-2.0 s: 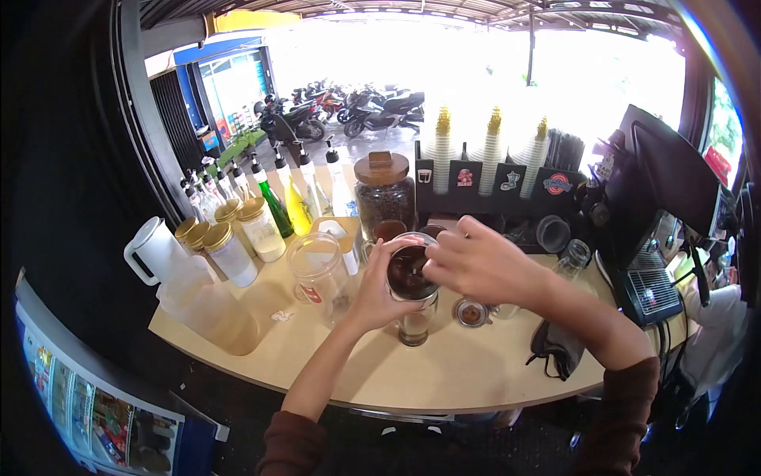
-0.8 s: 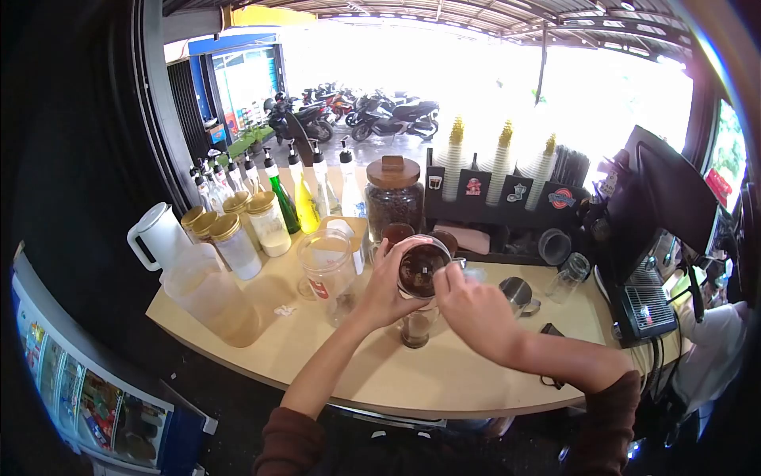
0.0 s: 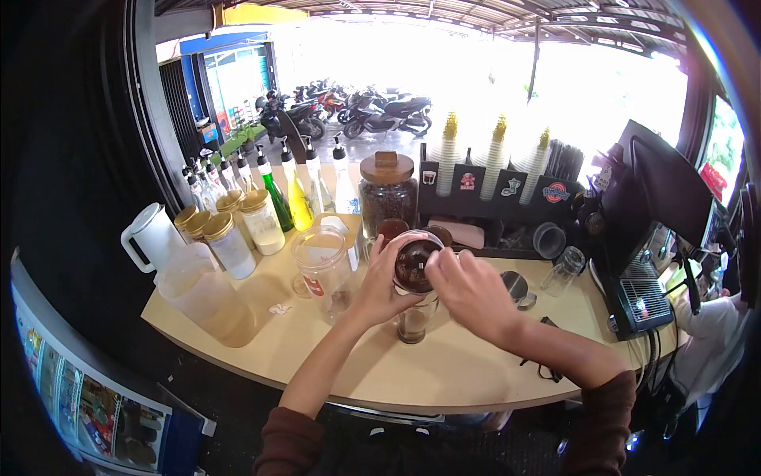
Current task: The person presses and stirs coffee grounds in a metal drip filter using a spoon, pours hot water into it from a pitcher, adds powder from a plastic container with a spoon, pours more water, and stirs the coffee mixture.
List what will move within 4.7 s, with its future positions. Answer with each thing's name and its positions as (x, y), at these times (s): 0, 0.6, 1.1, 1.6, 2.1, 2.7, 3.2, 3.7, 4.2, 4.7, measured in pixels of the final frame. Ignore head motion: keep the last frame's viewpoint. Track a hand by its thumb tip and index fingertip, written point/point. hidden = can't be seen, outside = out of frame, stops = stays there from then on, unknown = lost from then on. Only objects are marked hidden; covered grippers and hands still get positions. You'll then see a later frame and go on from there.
metal spoon: (424, 268) (423, 270) (427, 269) (426, 270) (430, 263) (439, 269) (431, 273) (440, 267) (444, 265) (453, 267)
left hand: (430, 295)/(418, 237) (423, 292)/(418, 237) (427, 291)/(419, 235) (426, 286)/(414, 228) (423, 286)/(418, 230) (420, 298)/(424, 239) (427, 300)/(422, 240) (425, 295)/(415, 232) (434, 302)/(412, 245) (441, 279)/(430, 264)
right hand: (443, 289)/(437, 266) (448, 292)/(432, 264) (452, 284)/(446, 266) (450, 288)/(443, 273) (452, 280)/(451, 273) (459, 290)/(454, 281) (450, 289)/(448, 282) (462, 273)/(459, 265) (454, 265)/(452, 256) (469, 269)/(457, 244)

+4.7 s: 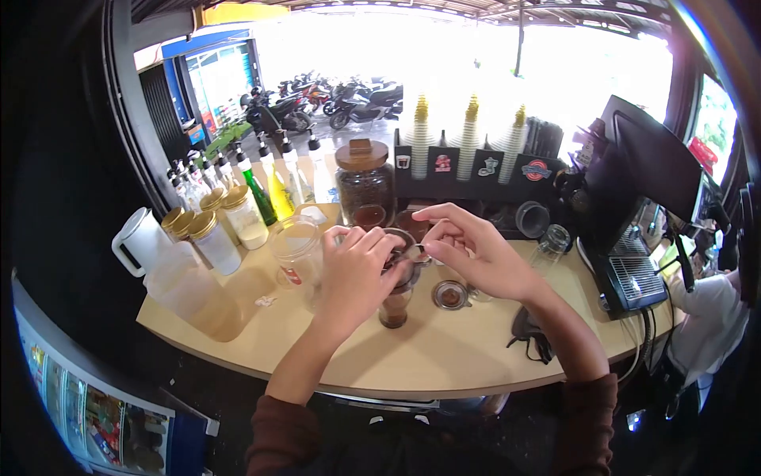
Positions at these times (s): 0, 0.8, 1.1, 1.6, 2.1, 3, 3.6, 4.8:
metal spoon: (419, 248) (372, 227) (358, 222) (359, 226) (356, 233) (329, 219) (318, 224) (328, 231)
small steel pitcher: (483, 294) (488, 273) (485, 241) (440, 207) (425, 205) (428, 201) (412, 201) (441, 206)
left hand: (409, 260)/(397, 246) (382, 237)/(372, 239) (363, 215)/(361, 226) (345, 221)/(351, 232) (343, 227)/(349, 238) (316, 214)/(324, 224) (302, 219)/(312, 230) (311, 226)/(323, 234)
right hand: (431, 247)/(420, 224) (512, 263)/(512, 275) (515, 224)/(518, 237) (461, 179)/(475, 188) (433, 176)/(449, 179) (438, 172)/(452, 174) (421, 172)/(438, 176) (454, 181)/(475, 187)

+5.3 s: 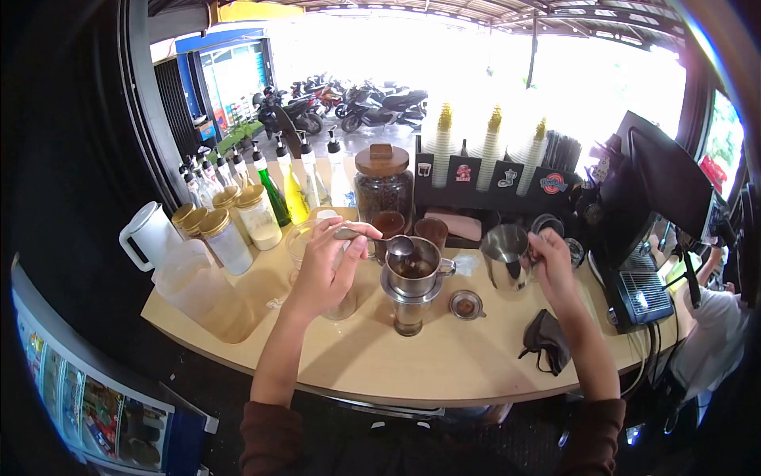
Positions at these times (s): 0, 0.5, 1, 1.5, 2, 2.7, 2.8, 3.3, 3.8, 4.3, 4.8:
metal drip coffee filter: (413, 268) (413, 268) (413, 268) (412, 265) (411, 265) (408, 257) (406, 253) (407, 247) stops
metal spoon: (373, 240) (379, 252) (438, 275) (431, 260) (428, 265) (426, 256) (414, 263) (428, 260) (425, 269) (434, 258) (441, 250)
small steel pitcher: (507, 256) (508, 292) (517, 282) stops
left hand: (362, 237)/(374, 238) (371, 246)/(381, 247) (434, 280)/(434, 272) (429, 296)/(401, 245) (428, 294)/(402, 247) (430, 286)/(397, 231) (429, 280)/(392, 229) (429, 275)/(398, 224) (426, 275)/(394, 222) (418, 275)/(401, 222) (415, 277)/(407, 221)
right hand: (532, 233)/(541, 246) (529, 287)/(531, 292) (434, 287)/(429, 249) (440, 264)/(443, 259) (434, 267)/(436, 262) (427, 265)/(429, 255) (418, 281)/(421, 271) (429, 277)/(430, 267) (427, 286)/(426, 274) (439, 261)/(432, 264) (449, 252)/(437, 257)

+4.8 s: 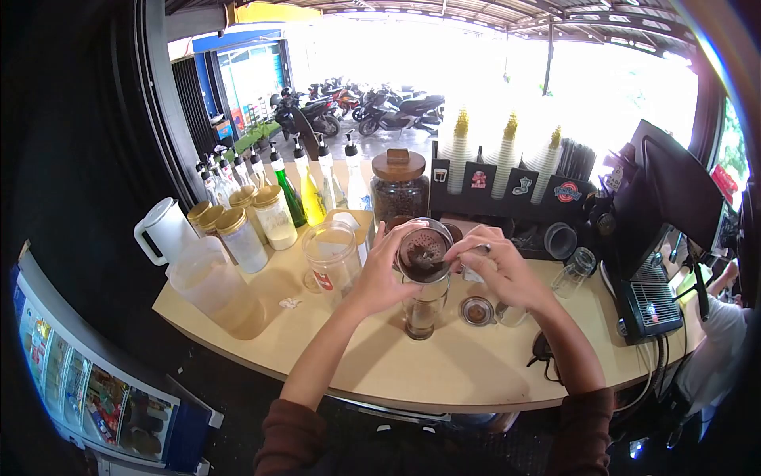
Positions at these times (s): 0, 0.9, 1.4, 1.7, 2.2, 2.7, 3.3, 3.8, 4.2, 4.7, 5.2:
metal spoon: (454, 256) (457, 255) (477, 254) (526, 252) (517, 254) (441, 269) (487, 257) (495, 320) (485, 335) stops
small steel pitcher: (511, 313) (511, 313) (511, 313) (511, 313) (511, 313) (511, 313) (511, 313) (511, 313) (511, 313) (511, 313) (519, 297)
left hand: (428, 282)/(422, 226) (424, 281)/(420, 225) (425, 279)/(413, 217) (431, 280)/(414, 215) (441, 285)/(417, 223) (428, 283)/(411, 232) (424, 281)/(415, 225) (430, 279)/(411, 220) (432, 279)/(408, 221) (430, 283)/(404, 223) (425, 284)/(407, 231)
right hand: (462, 257)/(451, 262) (464, 258)/(453, 261) (506, 256)/(488, 260) (553, 255)/(538, 259) (540, 251)/(523, 250) (454, 287)/(441, 269) (502, 272)/(491, 265) (506, 329)/(500, 320) (494, 355)/(485, 346) (549, 295)/(547, 289) (540, 301)/(538, 311)

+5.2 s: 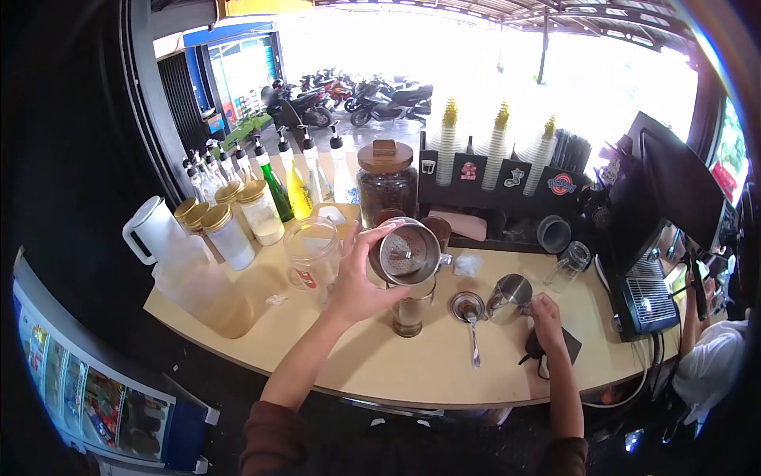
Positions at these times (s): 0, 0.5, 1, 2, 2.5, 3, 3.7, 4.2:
small steel pitcher: (509, 297) (507, 260) (462, 221) (441, 211) (452, 211) (479, 227) (510, 296) (506, 297)
left hand: (410, 282)/(389, 228) (412, 286)/(387, 230) (417, 289)/(390, 231) (419, 290)/(396, 233) (419, 290)/(392, 230) (412, 279)/(386, 226) (428, 277)/(394, 217) (425, 292)/(399, 236)
right hand: (533, 297)/(530, 307) (538, 243)/(540, 255) (489, 193)/(506, 206) (451, 184)/(475, 192) (463, 184)/(485, 192) (502, 193)/(515, 206) (533, 282)/(535, 294) (534, 290)/(530, 304)

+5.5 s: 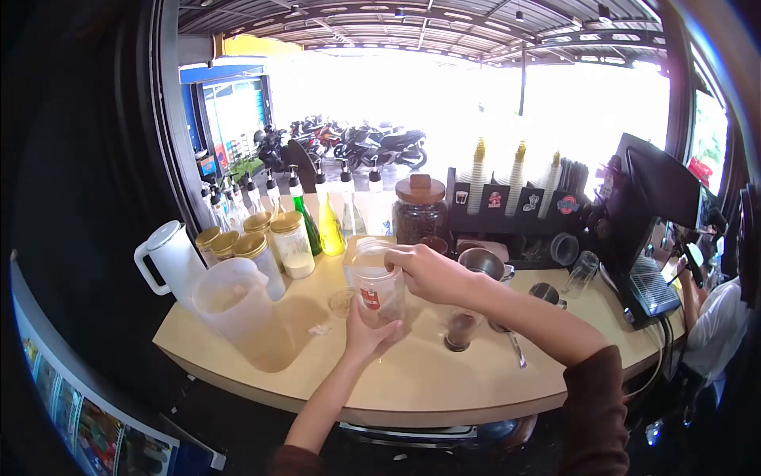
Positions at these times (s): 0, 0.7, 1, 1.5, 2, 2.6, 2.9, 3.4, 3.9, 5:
clear plastic container with red label: (378, 292) (407, 310) (405, 306) (405, 305) (396, 298) (380, 282) (375, 284) (380, 285) (375, 288) (374, 289)
white plastic scoop: hidden (389, 324) (387, 319) (389, 317) (384, 308) (397, 260) (440, 240) (516, 249) (513, 255) (498, 249)
left hand: (399, 324)/(366, 288) (393, 339)/(375, 291) (388, 337)/(371, 290) (387, 335)/(372, 289) (386, 334)/(365, 290) (386, 324)/(349, 285) (391, 328)/(355, 292) (403, 328)/(379, 289) (398, 331)/(378, 296) (397, 330)/(380, 300)
right hand: (405, 272)/(390, 267) (407, 325)/(394, 316) (399, 324)/(387, 317) (399, 326)/(394, 321) (401, 299)/(399, 298) (422, 261)/(421, 255) (471, 246)/(457, 239) (548, 261)/(532, 245) (545, 267)/(530, 251) (528, 266)/(514, 245)

